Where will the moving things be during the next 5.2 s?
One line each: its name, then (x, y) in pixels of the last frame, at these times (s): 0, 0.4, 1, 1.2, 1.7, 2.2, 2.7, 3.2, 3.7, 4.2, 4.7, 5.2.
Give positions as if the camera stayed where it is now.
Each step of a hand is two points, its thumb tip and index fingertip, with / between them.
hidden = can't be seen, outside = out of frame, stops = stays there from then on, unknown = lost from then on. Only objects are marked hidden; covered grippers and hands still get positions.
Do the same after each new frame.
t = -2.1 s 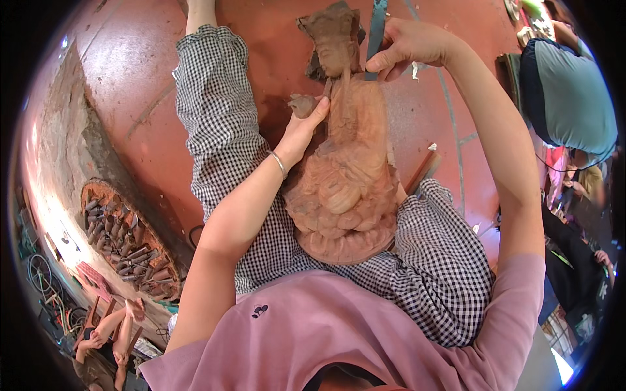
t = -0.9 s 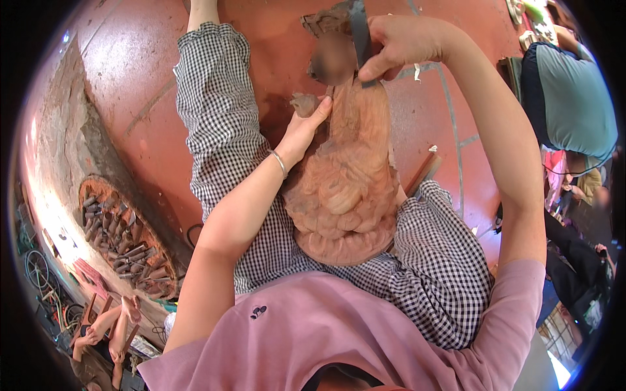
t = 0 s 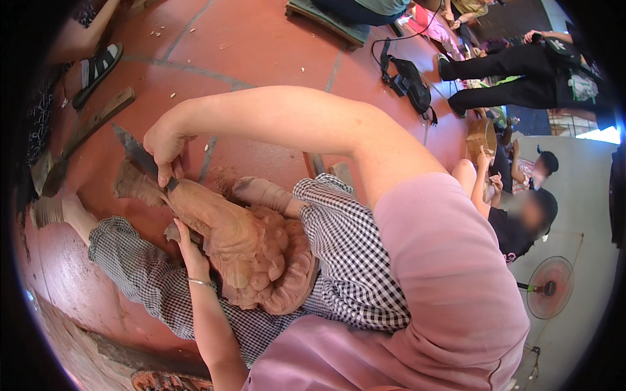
flat steel carving blade: (143, 157) (139, 155) (151, 150) (157, 136) (189, 138) (170, 146) (156, 145) (147, 160) (178, 130) (219, 157) (183, 133) (191, 148)
right hand: (163, 190)/(168, 177) (157, 191)/(163, 181) (168, 189)/(171, 183) (166, 177)/(171, 172) (190, 178)/(195, 167) (183, 183)/(180, 174) (172, 178)/(175, 167) (175, 194)/(173, 183) (175, 167)/(183, 161) (211, 208)/(216, 194) (183, 178)/(190, 169) (186, 202)/(189, 192)

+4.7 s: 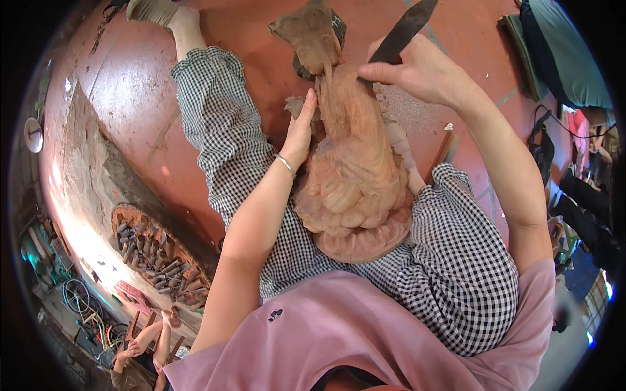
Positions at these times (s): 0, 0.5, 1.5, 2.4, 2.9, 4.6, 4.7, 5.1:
flat steel carving blade: (399, 37) (405, 57) (409, 101) (415, 90) (417, 79) (434, 85) (434, 90) (422, 102)
right hand: (366, 71)/(374, 70) (358, 94)/(363, 88) (369, 116)/(373, 108) (367, 116)/(377, 108) (372, 104)/(377, 94) (376, 108)/(385, 97) (376, 110)/(384, 98) (369, 119)/(377, 107)

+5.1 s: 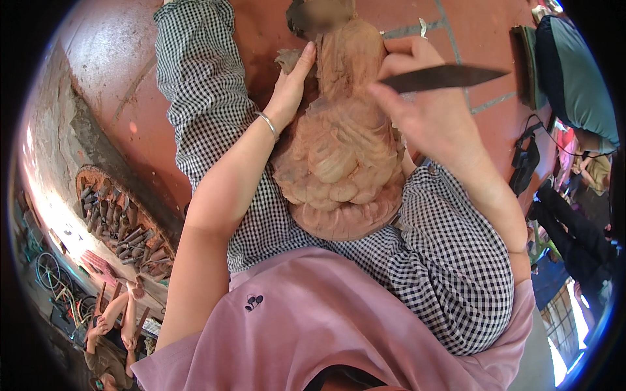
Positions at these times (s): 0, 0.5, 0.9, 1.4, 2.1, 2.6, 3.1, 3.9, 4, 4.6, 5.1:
flat steel carving blade: (440, 78) (438, 47) (445, 57) (452, 49) (375, 36) (394, 29) (389, 31) (394, 40) (377, 34) (362, 41) (450, 35)
right hand: (377, 84)/(387, 73) (376, 78)/(389, 67) (377, 80)/(389, 69) (405, 69)/(405, 54) (381, 84)/(365, 57) (385, 80)/(365, 50) (383, 76)/(370, 50) (382, 82)/(380, 64) (380, 74)/(376, 59) (372, 78)/(368, 62) (403, 67)/(412, 50)

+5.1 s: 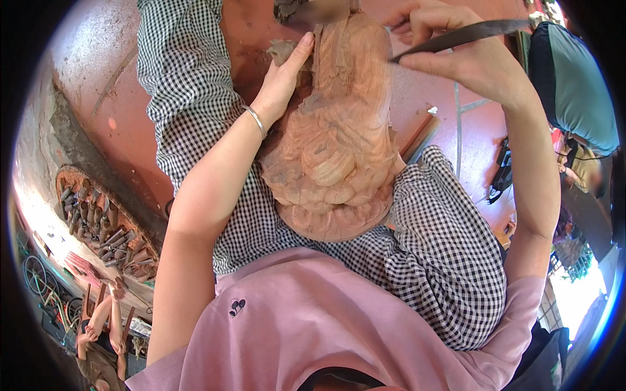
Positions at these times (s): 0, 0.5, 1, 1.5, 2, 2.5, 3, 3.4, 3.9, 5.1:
flat steel carving blade: (458, 37) (437, 61) (462, 38) (486, 69) (486, 79) (487, 82) (476, 93) (474, 79) (430, 67) (423, 5)
left hand: (306, 34)/(318, 42) (307, 35)/(313, 41) (302, 43)/(314, 49) (178, 241)/(182, 236) (239, 264)/(242, 245) (243, 268)/(243, 246) (234, 263)/(234, 247) (137, 150)/(134, 136) (306, 37)/outside (306, 36)/outside
right hand: (406, 66)/(416, 48) (394, 81)/(399, 64) (417, 47)/(410, 34) (456, 64)/(453, 64) (456, 76)/(457, 77) (457, 78)/(455, 80) (443, 89)/(437, 81) (430, 78)/(440, 87) (389, 85)/(394, 76) (386, 31)/(387, 32)

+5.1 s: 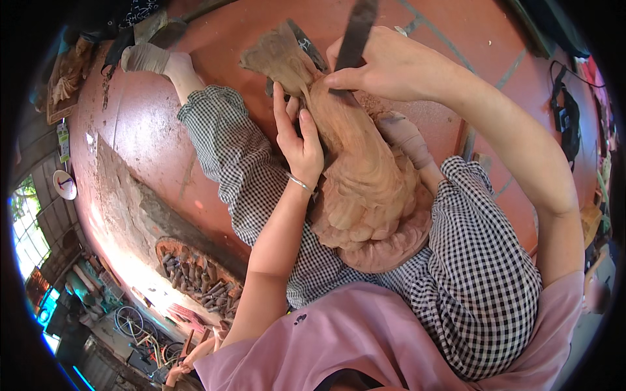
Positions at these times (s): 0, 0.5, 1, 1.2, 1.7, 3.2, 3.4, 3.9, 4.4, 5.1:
carved wooden statue: (358, 161) (356, 163) (358, 162) (357, 161) (355, 158) (348, 169) (347, 171) (348, 168) (358, 165) (361, 164)
flat steel carving blade: (353, 44) (383, 83) (387, 58) (389, 79) (401, 65) (446, 115) (441, 120) (442, 125) (446, 128) (462, 123)
left hand: (304, 112)/(273, 88) (303, 110)/(273, 88) (303, 110)/(274, 87) (303, 111)/(273, 88) (307, 112)/(276, 87) (315, 113)/(316, 87) (331, 142)/(310, 98) (328, 198)/(316, 143) (351, 216)/(321, 158) (354, 227)/(361, 212)
right hand: (336, 91)/(345, 86) (351, 118)/(358, 109) (353, 105)/(356, 97) (358, 115)/(359, 105) (359, 104)/(365, 102) (421, 113)/(418, 116) (419, 117)/(416, 121) (419, 120)/(417, 124) (421, 124)/(420, 126) (431, 131)/(429, 124)

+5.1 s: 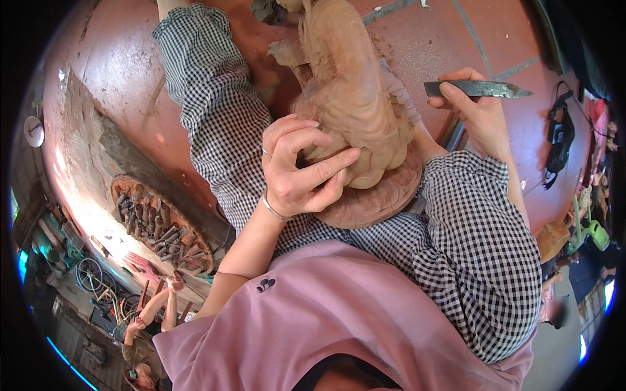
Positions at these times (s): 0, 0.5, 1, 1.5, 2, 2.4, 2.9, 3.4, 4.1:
carved wooden statue: (352, 106) (346, 109) (344, 111) (340, 107) (341, 103) (335, 103) (340, 105) (341, 101) (339, 99)
flat steel carving blade: (477, 89) (416, 105) (387, 78) (390, 73) (307, 92) (311, 81) (338, 76) (338, 79) (335, 83)
left hand: (338, 172)/(351, 153) (318, 171)/(324, 158) (317, 155)/(305, 145) (319, 151)/(301, 143) (293, 142)/(277, 143) stops
right hand: (443, 86)/(440, 80) (390, 139)/(394, 120) (369, 130)/(374, 112) (366, 137)/(366, 116) (324, 128)/(337, 99) (328, 122)/(327, 101) (336, 128)/(323, 113) (335, 129)/(324, 111) (336, 127)/(331, 108)

